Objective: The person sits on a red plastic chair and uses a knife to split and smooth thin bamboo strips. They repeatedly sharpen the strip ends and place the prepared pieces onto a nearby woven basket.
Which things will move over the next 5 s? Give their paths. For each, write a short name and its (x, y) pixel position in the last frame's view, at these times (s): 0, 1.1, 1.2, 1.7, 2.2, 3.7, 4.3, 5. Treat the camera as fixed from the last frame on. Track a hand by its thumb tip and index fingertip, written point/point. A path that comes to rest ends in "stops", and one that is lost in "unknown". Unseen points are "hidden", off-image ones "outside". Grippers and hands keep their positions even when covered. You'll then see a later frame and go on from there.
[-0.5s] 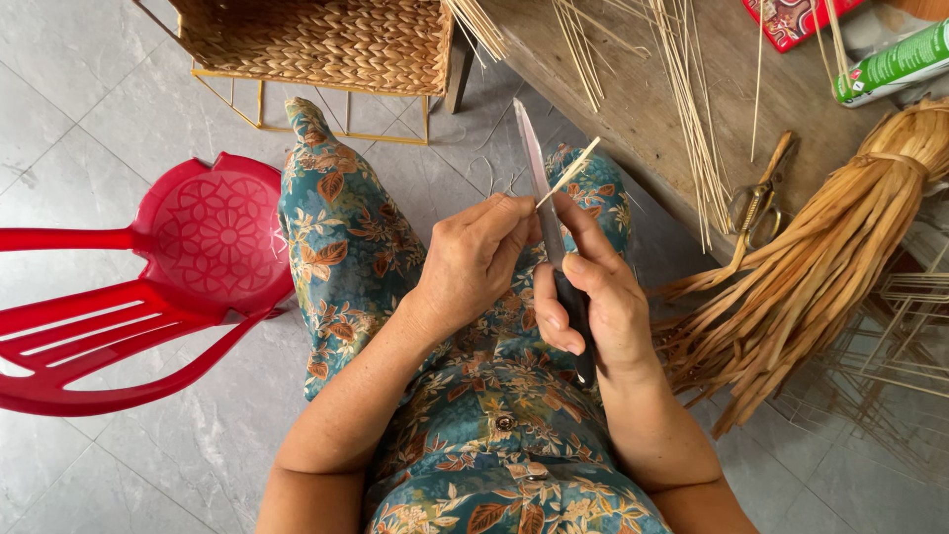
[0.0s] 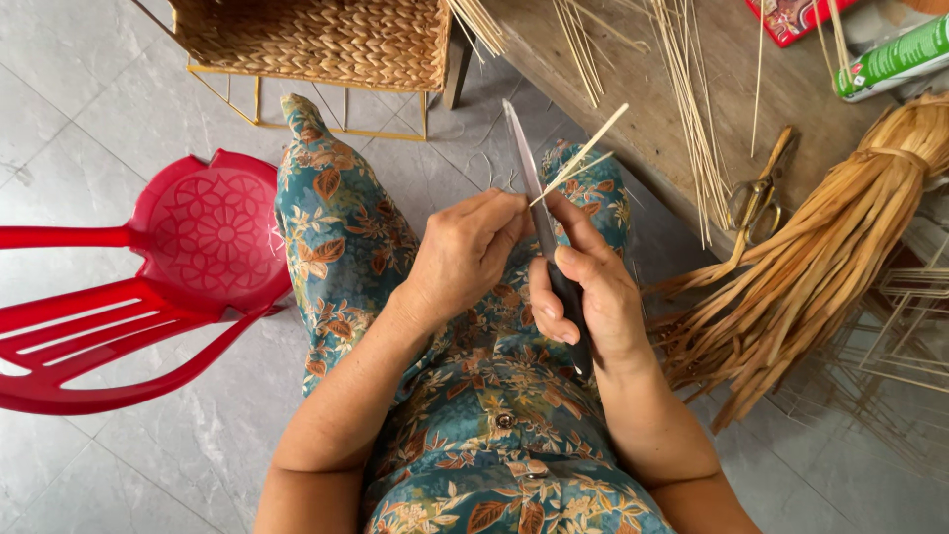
black-handled knife: (547, 242) (516, 279) (522, 259) (518, 273) (514, 258) (550, 253) (727, 188) (589, 7)
thin split bamboo strip: (566, 171) (495, 119) (533, 107) (509, 121) (481, 110) (378, 128) (624, 181) (533, 10)
left hand: (526, 220)/(523, 216) (520, 65)/(506, 48) (510, 94)/(491, 46) (522, 140)/(501, 140) unknown
right hand: (574, 246)/(542, 188) (503, 249)/(482, 214) (519, 242)/(496, 205) (508, 245)/(487, 212) (504, 242)/(489, 215) (536, 259)/(521, 249) (711, 185)/(719, 157) (570, 28)/(565, 32)

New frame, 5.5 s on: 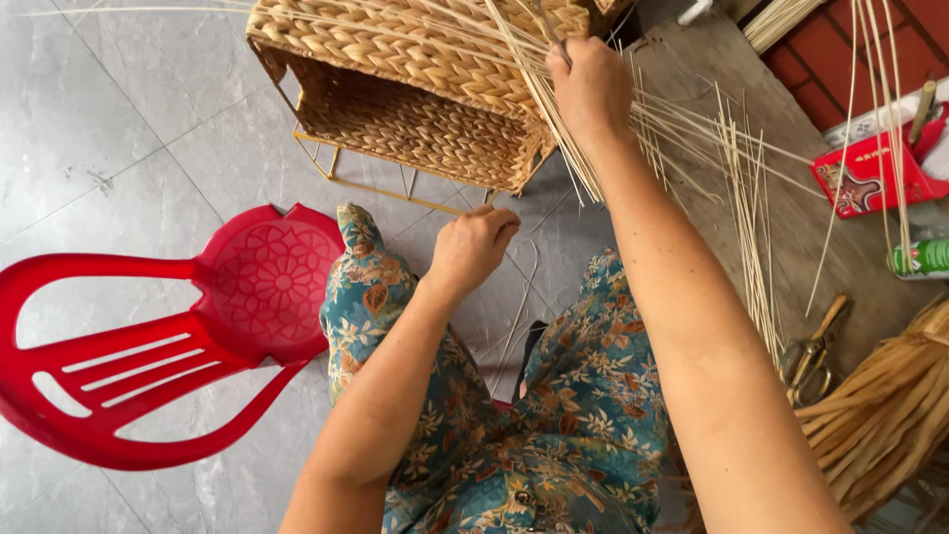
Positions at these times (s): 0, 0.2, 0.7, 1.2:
black-handled knife: (560, 47) (552, 37) (592, 179) (628, 306)
thin split bamboo strip: (571, 71) (558, 74) (566, 74) (597, 96)
left hand: (513, 228)/(513, 225) (520, 224)/(519, 219) (536, 228)/(535, 222) (494, 212)/(503, 205)
right hand: (551, 51)/(560, 56) (546, 47)/(554, 52) (595, 95)/(600, 78) (625, 307)/(633, 295)

